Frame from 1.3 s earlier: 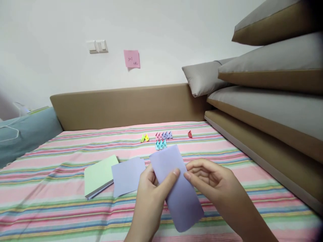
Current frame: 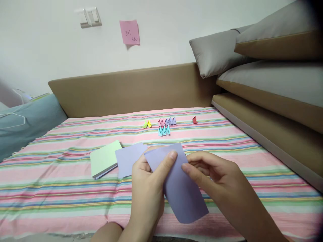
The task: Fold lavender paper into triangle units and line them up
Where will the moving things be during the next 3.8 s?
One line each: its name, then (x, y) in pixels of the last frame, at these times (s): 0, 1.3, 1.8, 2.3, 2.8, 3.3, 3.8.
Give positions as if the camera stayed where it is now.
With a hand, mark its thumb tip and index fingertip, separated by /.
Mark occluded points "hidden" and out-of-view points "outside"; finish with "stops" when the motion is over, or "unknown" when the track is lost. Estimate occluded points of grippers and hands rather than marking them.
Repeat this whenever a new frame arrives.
lavender paper sheet: (177, 182) (177, 187) (180, 176) (182, 171) (181, 174) (184, 177) (188, 202)
left hand: (175, 151)/(171, 150) (174, 150)/(171, 151) (173, 150)/(171, 149) (169, 149)/(164, 149) (161, 144)/(162, 148) (166, 149)/(163, 146) (176, 158)/(173, 158)
right hand: (183, 166)/(176, 166) (181, 166)/(179, 168) (184, 158)/(185, 160) (186, 155)/(186, 158) (183, 155)/(184, 158) (182, 157)/(183, 160) (178, 173)/(175, 177)

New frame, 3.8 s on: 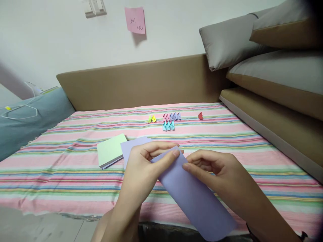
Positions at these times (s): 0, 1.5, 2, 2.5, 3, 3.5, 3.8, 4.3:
lavender paper sheet: (193, 193) (182, 179) (180, 178) (180, 160) (184, 147) (174, 147) (181, 164) (187, 184)
left hand: (182, 150)/(178, 150) (167, 140)/(164, 143) (164, 139)/(161, 141) (150, 133)/(149, 133) (137, 127)/(142, 120) (178, 142)/(173, 139) (190, 160)/(183, 154) (196, 181)/(191, 180)

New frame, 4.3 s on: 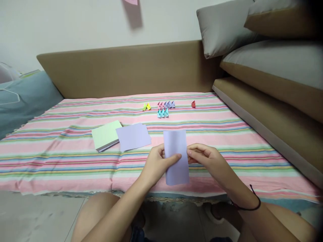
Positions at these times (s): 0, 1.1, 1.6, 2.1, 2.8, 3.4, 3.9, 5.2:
lavender paper sheet: (176, 157) (177, 152) (178, 151) (183, 146) stops
left hand: (184, 154)/(180, 154) (183, 147)/(181, 150) (182, 146)/(182, 147) (190, 158)/(188, 149) stops
right hand: (187, 151)/(183, 152) (185, 144)/(183, 147) (186, 144)/(184, 145) (191, 139)/(191, 142) (189, 140)/(190, 142) (190, 141)/(190, 142) (190, 140)/(190, 141) (191, 140)/(190, 143)

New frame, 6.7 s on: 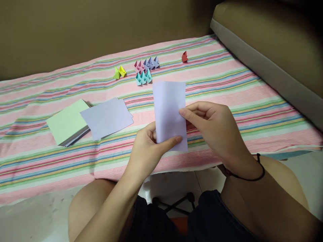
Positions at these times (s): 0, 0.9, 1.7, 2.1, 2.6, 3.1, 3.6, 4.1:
lavender paper sheet: (170, 116) (168, 115) (169, 115) (167, 122) (158, 111) stops
left hand: (183, 138)/(177, 130) (181, 133)/(174, 127) (184, 138)/(178, 114) (181, 145)/(170, 117) (177, 138)/(163, 105) stops
right hand: (181, 110)/(180, 117) (177, 109)/(177, 115) (185, 111)/(202, 99) (188, 120)/(211, 104) (178, 118)/(177, 123) (178, 117)/(177, 119) stops

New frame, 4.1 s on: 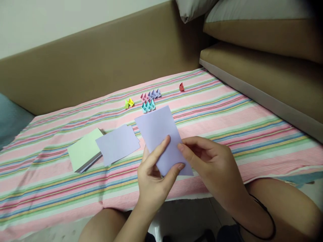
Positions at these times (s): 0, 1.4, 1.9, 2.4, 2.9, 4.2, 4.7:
lavender paper sheet: (163, 141) (169, 142) (170, 141) stops
left hand: (182, 164)/(167, 138) (186, 161)/(170, 134) (186, 162)/(172, 135) stops
right hand: (179, 147)/(176, 148) (180, 142)/(178, 145) (181, 142)/(178, 145) (180, 142)/(178, 145) (180, 143)/(179, 146) (179, 142)/(180, 147) (181, 140)/(181, 149)

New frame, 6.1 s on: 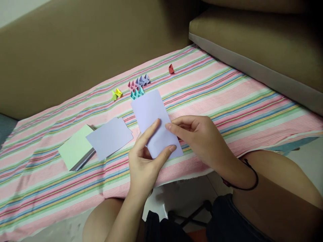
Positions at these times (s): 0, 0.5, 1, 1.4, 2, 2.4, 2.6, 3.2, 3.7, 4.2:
right hand: (165, 126)/(167, 132) (166, 127)/(168, 135) (167, 128)/(168, 136) (166, 128)/(167, 135) (167, 127)/(167, 133) (168, 127)/(169, 121) (167, 127)/(166, 126) (166, 129)/(159, 127) (164, 129)/(159, 125) (166, 128)/(157, 120)

